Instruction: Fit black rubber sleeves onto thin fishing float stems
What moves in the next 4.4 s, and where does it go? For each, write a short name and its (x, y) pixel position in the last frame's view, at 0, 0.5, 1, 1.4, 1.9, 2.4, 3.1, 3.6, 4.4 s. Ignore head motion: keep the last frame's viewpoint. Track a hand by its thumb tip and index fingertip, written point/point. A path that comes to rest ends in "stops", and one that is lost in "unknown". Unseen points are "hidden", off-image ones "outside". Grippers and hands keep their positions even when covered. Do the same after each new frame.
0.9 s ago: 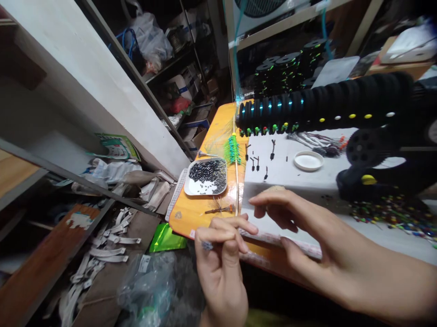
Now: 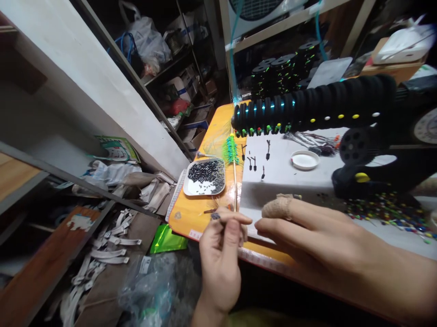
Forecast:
bundle of thin wires with grey rubber stoppers: (217, 217) (208, 228) (215, 236) (220, 247) (220, 233) (222, 231) (222, 229) (223, 231) (226, 232)
left hand: (235, 218)/(247, 225) (230, 223)/(234, 212) (234, 235)/(236, 221) (236, 240)/(239, 227) (238, 240)/(239, 225) (242, 239)/(244, 224) (240, 236)/(243, 222) (240, 237)/(243, 223) (245, 241)/(249, 224)
right hand: (266, 242)/(257, 238) (270, 220)/(261, 227) (266, 226)/(265, 239) (263, 240)/(265, 238) (262, 240)/(268, 239) (267, 238)/(274, 244) (275, 238)/(276, 247) (270, 240)/(274, 244) (267, 248)/(256, 256)

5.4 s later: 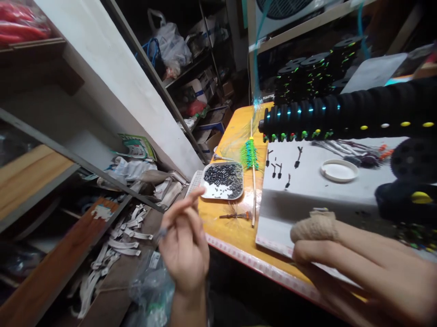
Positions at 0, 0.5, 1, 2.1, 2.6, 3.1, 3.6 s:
bundle of thin wires with grey rubber stoppers: (163, 233) (198, 228) (222, 224) (233, 236) stops
small black rubber sleeve: hidden hidden (267, 234) (277, 253) stops
left hand: (182, 207)/(186, 202) (217, 179)/(214, 179) (273, 238)/(261, 236) (279, 249)/(264, 250) (280, 250)/(264, 251) (278, 249)/(263, 250) (281, 252)/(263, 251)

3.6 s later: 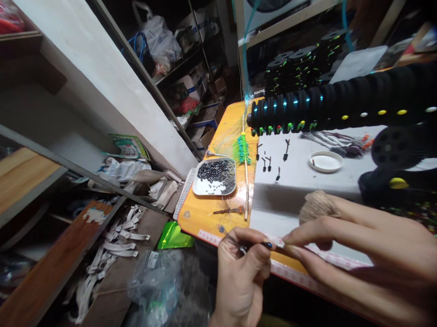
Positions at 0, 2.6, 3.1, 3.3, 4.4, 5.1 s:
bundle of thin wires with grey rubber stoppers: (223, 231) (233, 231) (222, 233) (237, 225) (217, 252) (262, 225)
left hand: (270, 242)/(254, 243) (271, 232)/(262, 203) (256, 234)/(262, 242) (273, 237)/(272, 238) (251, 237)/(246, 225) (280, 228)/(284, 229)
right hand: (296, 251)/(292, 257) (313, 211)/(289, 215) (297, 247)/(275, 245) (319, 236)/(286, 232) (294, 260)/(287, 274) (284, 225)/(274, 233)

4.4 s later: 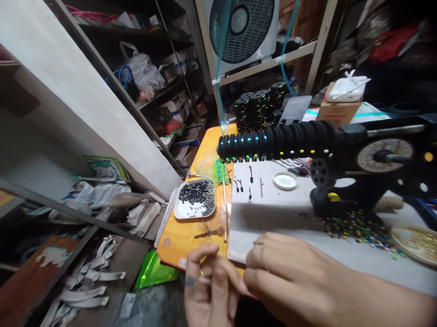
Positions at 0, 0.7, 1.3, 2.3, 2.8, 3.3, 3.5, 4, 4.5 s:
bundle of thin wires with grey rubber stoppers: (190, 282) (234, 248) (208, 263) (189, 285) (214, 249) (195, 265) (187, 258) (189, 253) (174, 251)
left hand: (221, 262)/(218, 250) (247, 249)/(253, 249) (225, 261)/(230, 276) (201, 271)/(214, 279) (247, 254)/(241, 247) (217, 274)/(222, 279) (212, 263)/(213, 261) (214, 257)/(214, 258) (185, 242)/(185, 234)
right hand: (257, 279)/(255, 296) (249, 246)/(242, 254) (249, 269)/(241, 261) (256, 251)/(252, 264) (256, 237)/(256, 254) (268, 193)/(250, 200) (306, 169)/(267, 176) (289, 175)/(259, 171) (265, 267)/(255, 273)

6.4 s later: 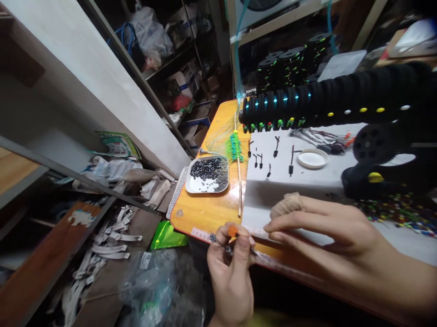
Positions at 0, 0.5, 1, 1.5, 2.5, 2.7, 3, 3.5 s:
bundle of thin wires with grey rubber stoppers: (228, 249) (217, 257) (229, 250) (203, 225) (264, 229) (263, 227) (241, 230) (231, 232)
bundle of thin wires with orange stoppers: (233, 236) (235, 245) (245, 246) (209, 226) (214, 215) stops
left hand: (243, 232)/(242, 237) (242, 237)/(246, 248) (255, 238)/(260, 247) (217, 218)/(217, 221) (273, 228)/(278, 224) (274, 232)/(277, 234) (251, 235)/(260, 250) (239, 236)/(251, 251)
right hand: (277, 235)/(268, 241) (279, 236)/(268, 242) (273, 241)/(267, 243) (287, 225)/(279, 236) (275, 224)/(269, 232) (277, 225)/(272, 232) (272, 241)/(269, 242) (279, 232)/(278, 241)

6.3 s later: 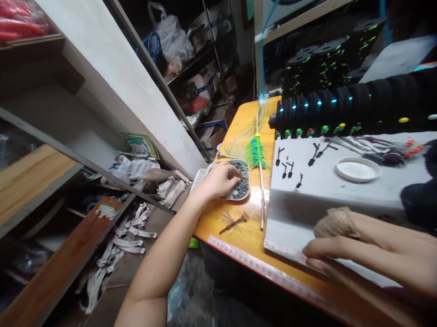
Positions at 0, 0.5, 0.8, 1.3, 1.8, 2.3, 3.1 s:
bundle of thin wires with grey rubber stoppers: hidden hidden hidden hidden (256, 228) (256, 228) (252, 248)
tiny brass swivel: hidden hidden hidden (269, 222) (302, 257) (303, 257) hidden
left hand: (237, 178)/(241, 179) (238, 181)/(235, 181) (245, 182)/(241, 178) (265, 210)/(253, 218) (302, 251)/(279, 252) (308, 256)/(280, 255) (306, 269)/(296, 274)
right hand: (320, 267)/(305, 261) (319, 271)/(303, 264) (323, 276)/(309, 273) (322, 254)/(327, 264) (325, 277)/(327, 280) (327, 279)/(324, 276) (327, 277)/(324, 283)

